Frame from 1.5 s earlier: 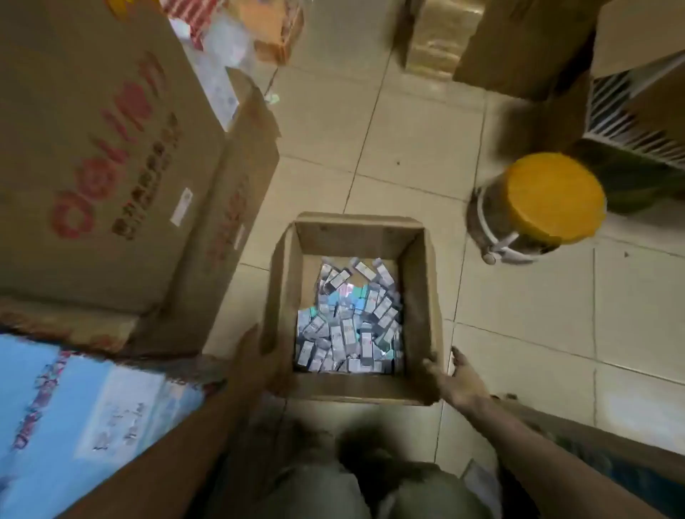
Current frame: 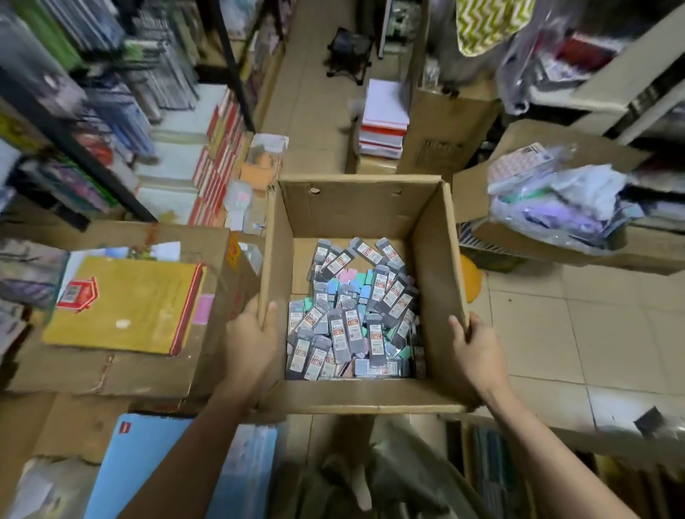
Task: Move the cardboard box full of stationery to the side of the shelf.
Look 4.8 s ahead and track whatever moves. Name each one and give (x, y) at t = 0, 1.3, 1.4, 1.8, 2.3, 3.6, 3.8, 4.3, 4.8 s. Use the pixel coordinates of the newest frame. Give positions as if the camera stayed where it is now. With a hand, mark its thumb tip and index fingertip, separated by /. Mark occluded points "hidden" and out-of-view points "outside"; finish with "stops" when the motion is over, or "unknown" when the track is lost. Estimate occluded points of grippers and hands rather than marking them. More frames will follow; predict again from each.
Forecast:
open cardboard box of stationery: (362, 294) (342, 1) outside outside outside outside outside outside outside
left hand: (270, 303)/(270, 303) outside outside outside outside outside outside outside outside
right hand: (452, 317)/(454, 327) (392, 17)/(399, 14) outside outside outside outside outside outside outside

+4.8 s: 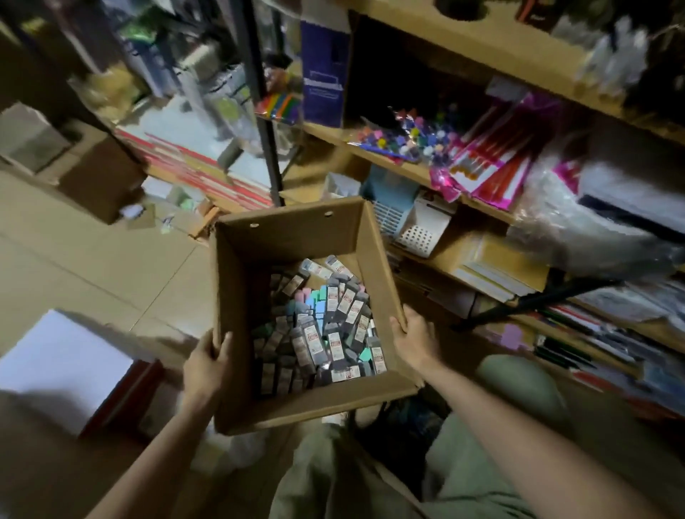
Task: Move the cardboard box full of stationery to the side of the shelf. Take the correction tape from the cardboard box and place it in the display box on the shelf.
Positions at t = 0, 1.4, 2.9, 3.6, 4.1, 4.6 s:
open cardboard box of stationery: (305, 314) (336, 331) (369, 335) stops
left hand: (229, 333)/(226, 329) (303, 358)/(297, 356) (348, 341)/(340, 337) (347, 332)/(347, 329) stops
right hand: (391, 315)/(392, 305) (368, 318)/(368, 310) (369, 329)/(368, 324) (364, 335)/(365, 323) (364, 324)/(363, 318) (358, 319)/(356, 315)

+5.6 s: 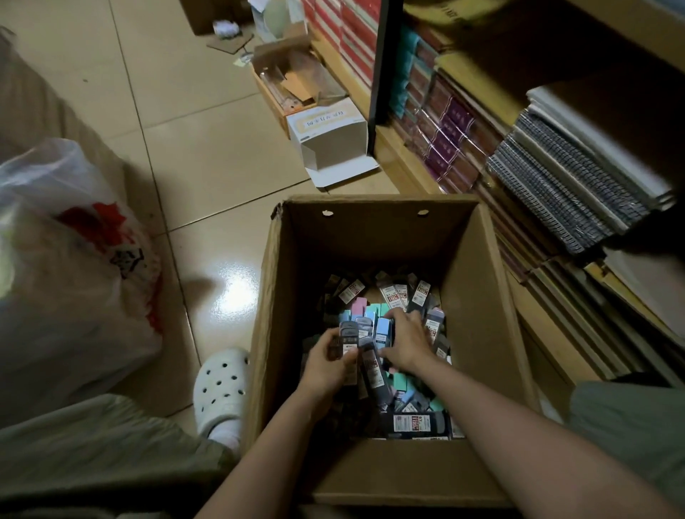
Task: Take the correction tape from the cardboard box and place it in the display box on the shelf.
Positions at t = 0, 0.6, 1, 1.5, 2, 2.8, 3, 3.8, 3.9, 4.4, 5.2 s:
slim blue stationery case: (383, 334) (498, 197) outside outside outside outside outside outside stops
dark labeled stationery cases: (349, 348) (415, 218) (563, 36) outside outside outside outside outside outside outside outside
left hand: (354, 347)/(353, 329) (436, 215)/(443, 184) outside outside outside outside outside outside outside outside outside
right hand: (379, 350)/(385, 317) (488, 200)/(520, 147) outside outside outside outside outside outside outside outside outside

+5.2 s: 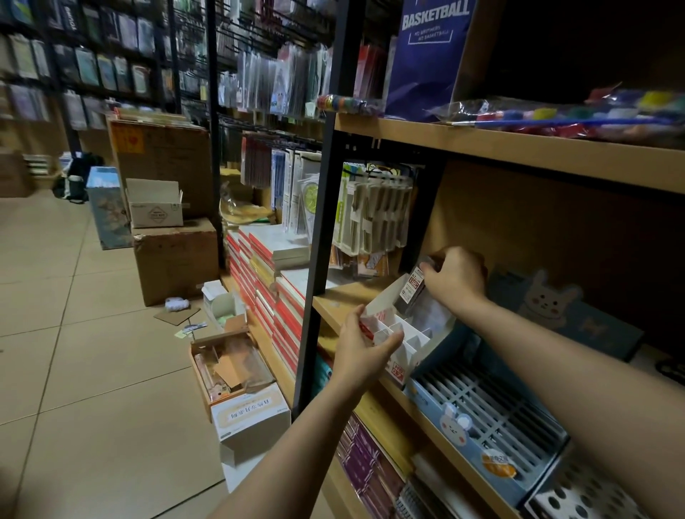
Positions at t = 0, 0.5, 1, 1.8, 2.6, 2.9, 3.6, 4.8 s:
dark labeled stationery cases: (413, 286) (407, 300) (408, 304) (399, 301) stops
left hand: (402, 334)/(364, 301) (400, 333)/(364, 301) (404, 333)/(367, 298) outside outside outside outside outside
right hand: (424, 260)/(431, 272) (409, 284)/(413, 275) (410, 278)/(415, 276) outside outside outside outside outside

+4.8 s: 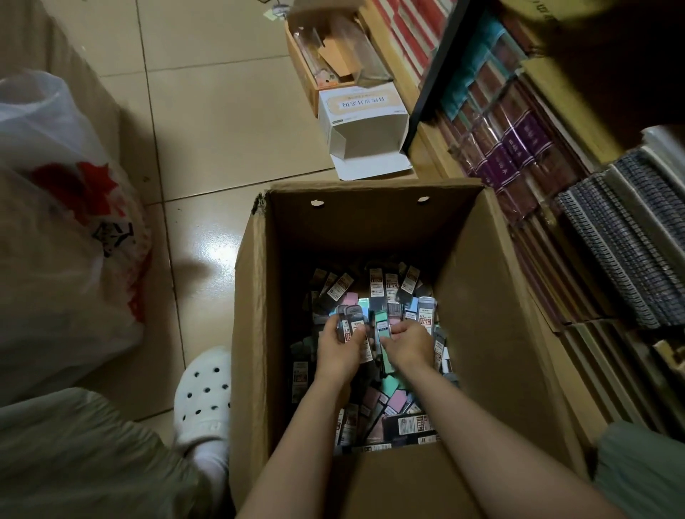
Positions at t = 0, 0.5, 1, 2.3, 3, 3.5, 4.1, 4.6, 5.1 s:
slim green stationery case: (384, 340) (519, 243) outside outside outside stops
dark labeled stationery cases: (354, 334) (482, 217) outside outside outside outside outside outside outside
left hand: (363, 326)/(357, 314) (502, 211)/(507, 188) outside outside outside outside outside outside outside
right hand: (381, 337)/(390, 330) (502, 249)/(553, 176) unknown

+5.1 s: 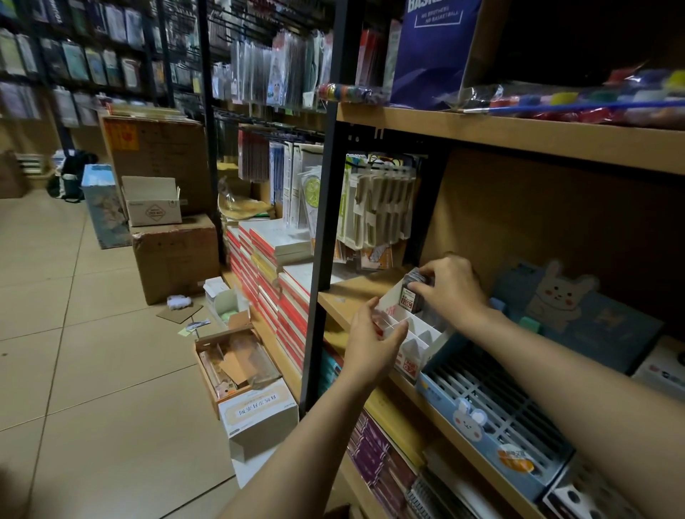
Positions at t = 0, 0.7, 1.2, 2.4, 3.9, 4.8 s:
dark labeled stationery cases: (411, 295) (420, 318) hidden hidden hidden hidden
left hand: (405, 321)/(376, 291) outside outside outside outside outside
right hand: (410, 280)/(418, 271) (349, 517)/(339, 486) outside outside outside outside

